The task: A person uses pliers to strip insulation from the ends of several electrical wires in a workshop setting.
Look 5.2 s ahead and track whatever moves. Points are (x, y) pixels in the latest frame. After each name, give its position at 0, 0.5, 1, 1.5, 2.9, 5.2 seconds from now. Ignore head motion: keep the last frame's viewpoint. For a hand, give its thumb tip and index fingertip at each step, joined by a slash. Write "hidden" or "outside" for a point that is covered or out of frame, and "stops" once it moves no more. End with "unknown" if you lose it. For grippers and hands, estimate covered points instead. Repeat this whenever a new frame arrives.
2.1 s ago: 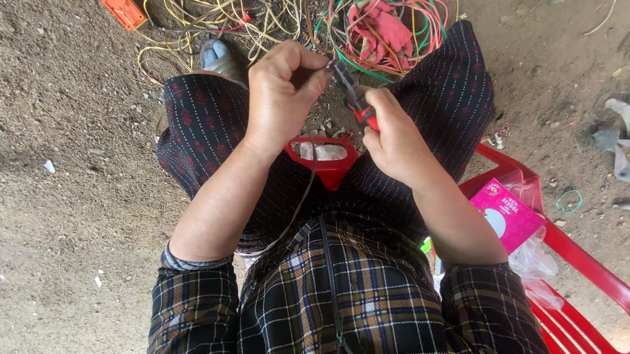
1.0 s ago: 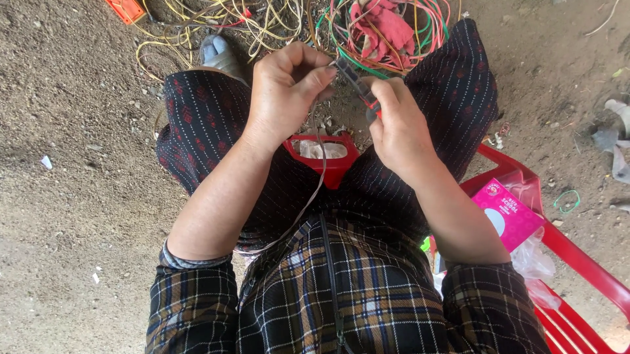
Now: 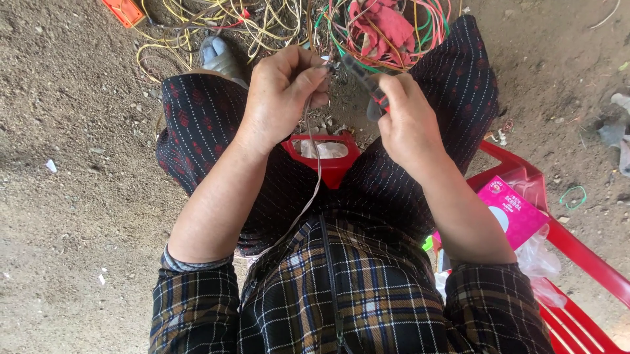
red and black pliers: (369, 85) (369, 90) (451, 36) (414, 26) (417, 33) (398, 28)
thin gray electrical wire: (319, 179) (319, 178) (316, 172) (337, 159) (353, 154) (305, 180)
left hand: (320, 68)/(321, 76) (319, 59)/(317, 63) (299, 50)/(315, 51) (355, 50)/(365, 49) (383, 59)/(377, 57) (251, 108)/(275, 86)
right hand: (388, 118)/(374, 83) (379, 119)/(369, 88) (433, 51)/(466, 11) (375, 52)/outside (376, 58)/outside (391, 37)/(410, 19)

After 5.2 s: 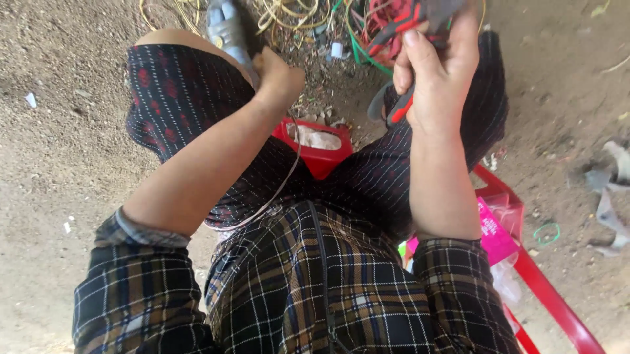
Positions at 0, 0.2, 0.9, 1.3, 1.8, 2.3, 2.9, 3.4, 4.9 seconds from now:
red and black pliers: (418, 25) (434, 38) (459, 39) (432, 36) (426, 31) (421, 29) (408, 31) (410, 32) (401, 28)
thin gray electrical wire: (294, 165) (312, 167) (328, 163) (327, 159) (322, 157) (320, 155) (315, 155) stops
left hand: (252, 80)/(281, 63) (312, 69)/(300, 44) (363, 66)/(379, 61) (375, 67)/(376, 69) (372, 53)/(374, 61) (362, 50)/(366, 59) (363, 53)/(363, 61) (371, 57)/(372, 63) (352, 44)/(353, 52)
right hand: (410, 32)/(432, 17) (428, 34)/outside (415, 44)/outside (384, 48)/(411, 15) (388, 47)/(413, 7) (389, 39)/(410, 14) (384, 47)/(402, 9) (391, 56)/(409, 10) (381, 40)/outside

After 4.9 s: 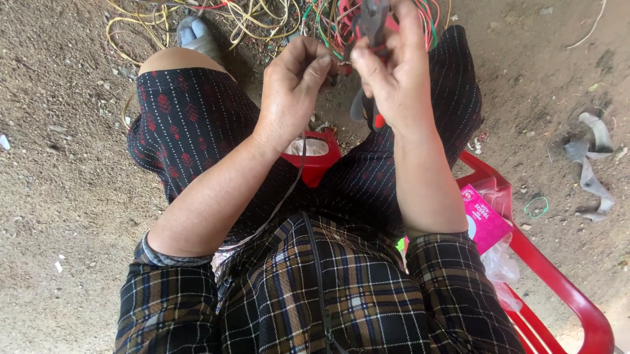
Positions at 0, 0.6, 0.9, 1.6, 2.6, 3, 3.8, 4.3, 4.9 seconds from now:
red and black pliers: (372, 41) (360, 45) (359, 46) (350, 50) (460, 113) (385, 189) (399, 195) stops
thin gray electrical wire: (300, 171) (297, 171) (296, 171) (302, 171) (310, 170) (317, 177) (336, 180) (322, 174) (313, 172)
left hand: (326, 57)/(328, 65) (330, 63)/(331, 68) (328, 60)/(328, 65) (323, 57)/(326, 70) (319, 49)/(325, 54) (330, 61)/(334, 67) (361, 80)/(361, 80) (350, 76)/(350, 79) (336, 65)/(335, 74)
right hand: (354, 51)/outside (346, 55)/(357, 6) (343, 55)/outside (343, 65)/outside (462, 138)/(446, 108) (392, 199)/(403, 197) (394, 83)/(389, 74) (356, 64)/(370, 84) (353, 64)/(353, 79)

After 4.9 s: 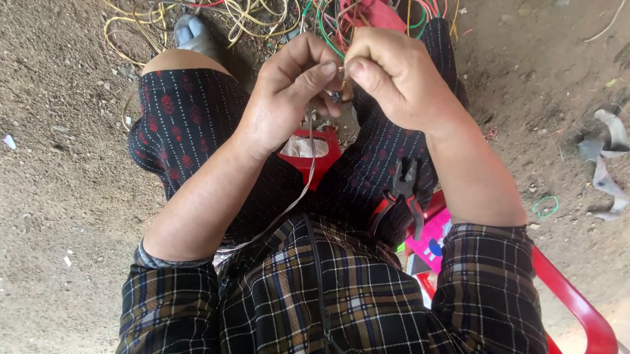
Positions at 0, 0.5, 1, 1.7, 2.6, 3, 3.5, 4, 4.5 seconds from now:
thin gray electrical wire: (311, 175) (315, 175) (317, 181) (314, 183) (309, 187) (304, 187) (307, 183) (301, 184) (317, 181)
left hand: (334, 64)/(334, 74) (338, 73)/(336, 79) (341, 100)/(333, 99) (333, 84)/(325, 89) (331, 81)/(327, 87) (335, 87)/(328, 94) (332, 85)/(324, 86) (326, 77)/(319, 86) (324, 66)/(320, 67)
right hand: (352, 64)/(354, 78) (355, 61)/(355, 73) (345, 81)/(367, 101) (332, 91)/(348, 96) (349, 74)/(353, 85) (351, 83)/(353, 91) (340, 90)/(343, 83) (338, 93)/(345, 89) (466, 151)/(476, 134)

